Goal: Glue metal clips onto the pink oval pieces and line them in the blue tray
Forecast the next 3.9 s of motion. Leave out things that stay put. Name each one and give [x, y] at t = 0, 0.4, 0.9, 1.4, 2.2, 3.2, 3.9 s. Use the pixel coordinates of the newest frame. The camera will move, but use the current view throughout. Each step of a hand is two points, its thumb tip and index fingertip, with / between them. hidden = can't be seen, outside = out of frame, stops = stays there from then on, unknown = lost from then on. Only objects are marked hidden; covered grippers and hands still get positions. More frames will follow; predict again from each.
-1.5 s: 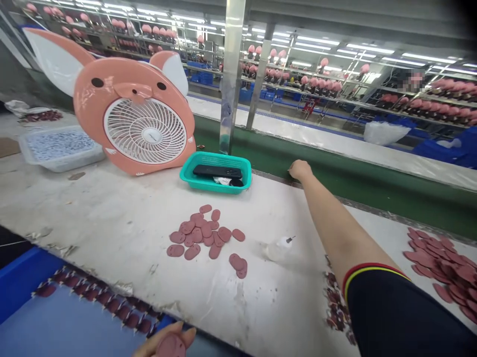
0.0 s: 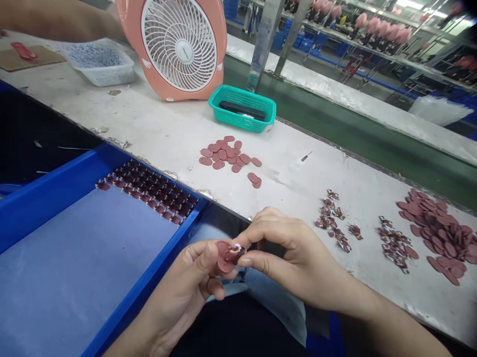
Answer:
pink oval piece: [224, 257] [227, 260] [226, 262] [224, 262] [182, 256] [181, 261] [188, 201]
metal clip: [236, 252] [236, 259] [235, 264] [232, 268] [191, 267] [181, 256] [176, 213]
left hand: [219, 242]/[226, 267] [224, 244]/[231, 259] [228, 248]/[232, 258] [227, 245]/[235, 253] [216, 250]/[227, 257] [198, 241]/[210, 250] [194, 231]/[195, 232]
right hand: [237, 259]/[234, 255] [237, 267]/[229, 267] [237, 269]/[230, 269] [238, 271]/[228, 270] [225, 271]/[217, 268] [212, 267]/[206, 245] [212, 231]/[204, 220]

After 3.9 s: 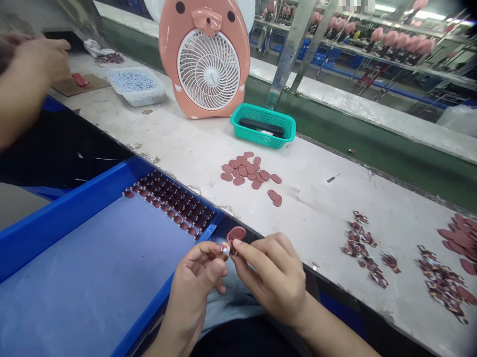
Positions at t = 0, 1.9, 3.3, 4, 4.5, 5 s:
clear glue bottle: [317, 187] [317, 187] [302, 285] hidden hidden [343, 324]
pink oval piece: [236, 235] hidden [134, 193] stops
metal clip: [227, 248] hidden [133, 191] stops
pink oval piece: [274, 195] [274, 195] [268, 320] [242, 265] [248, 274] [248, 276]

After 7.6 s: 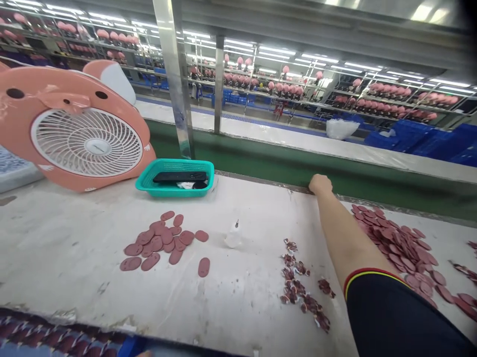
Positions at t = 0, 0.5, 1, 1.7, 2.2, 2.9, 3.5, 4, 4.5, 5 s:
right hand: [301, 179]/[307, 177] [244, 291]/[240, 284] unknown

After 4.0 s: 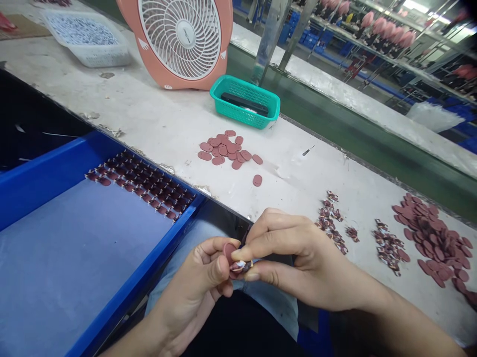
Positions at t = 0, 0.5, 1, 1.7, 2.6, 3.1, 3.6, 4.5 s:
clear glue bottle: [296, 161] [296, 161] [296, 161] [296, 161] [296, 161] [296, 161] [296, 161] [293, 215]
pink oval piece: [232, 258] [218, 247] [214, 252] [171, 208] [98, 188] [101, 187] [103, 183] [109, 167]
metal clip: [241, 266] [220, 244] [216, 252] [155, 222] [91, 191] [96, 190] [98, 185] [108, 165]
pink oval piece: [257, 180] [257, 180] [257, 180] [257, 180] [257, 180] [257, 180] [257, 180] [256, 213]
left hand: [232, 254]/[235, 250] [206, 239]/[220, 243] [203, 241]/[217, 248] [184, 229]/[178, 230] [105, 190]/[98, 189] [109, 190]/[102, 189] [124, 174]/[107, 159] [262, 198]/[255, 198]
right hand: [245, 275]/[233, 266] [248, 253]/[241, 229] [223, 265]/[217, 242] [193, 228]/[183, 218] unknown

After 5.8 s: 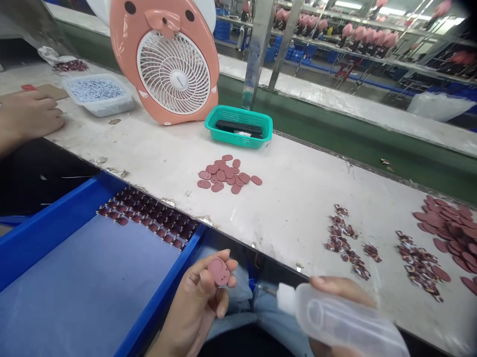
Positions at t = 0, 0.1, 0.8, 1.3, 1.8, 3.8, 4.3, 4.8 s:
clear glue bottle: [347, 325] [328, 331] [305, 329] [305, 328] [315, 327] [284, 211] stops
pink oval piece: [218, 272] [221, 274] [222, 282] [221, 282] [220, 283] [240, 273] [249, 299] [247, 297]
metal clip: hidden hidden hidden hidden hidden [353, 270] [270, 297] [259, 296]
left hand: [207, 268]/[224, 255] [210, 273]/[227, 258] [217, 281]/[228, 264] [215, 280]/[228, 264] [217, 283]/[228, 264] [250, 270]/[244, 257] [251, 293]/[255, 314] [245, 291]/[252, 299]
right hand: [306, 329]/[303, 277] [293, 340]/[290, 286] [292, 355]/[283, 297] outside/[286, 293] [302, 349]/[291, 287] [363, 275]/[338, 256] [269, 310]/[264, 294] [261, 305]/[255, 295]

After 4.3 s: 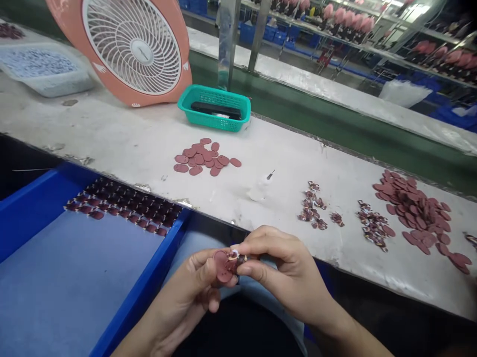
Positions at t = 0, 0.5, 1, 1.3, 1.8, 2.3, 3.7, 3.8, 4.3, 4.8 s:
pink oval piece: [223, 266] [220, 265] [218, 267] [219, 271] [218, 276] [214, 276] [172, 237] [159, 238] [100, 230] [95, 221]
metal clip: [236, 257] [228, 258] [222, 268] [224, 276] [221, 282] [217, 280] [160, 252] [146, 250] [89, 235] [91, 226]
left hand: [219, 257]/[227, 276] [215, 256]/[225, 265] [218, 262]/[227, 264] [226, 272]/[227, 267] [226, 276]/[225, 268] [215, 268]/[220, 270] [172, 249]/[168, 255] [158, 249]/[157, 256] [99, 228]/[96, 231] [105, 223]/[98, 223]
right hand: [236, 267]/[230, 255] [230, 266]/[224, 258] [228, 272]/[218, 267] [228, 278]/[221, 277] [226, 284]/[217, 283] [222, 288]/[205, 281] [178, 256]/[164, 251] [165, 258]/[154, 251] [192, 266]/[183, 265] [200, 255]/[191, 255]

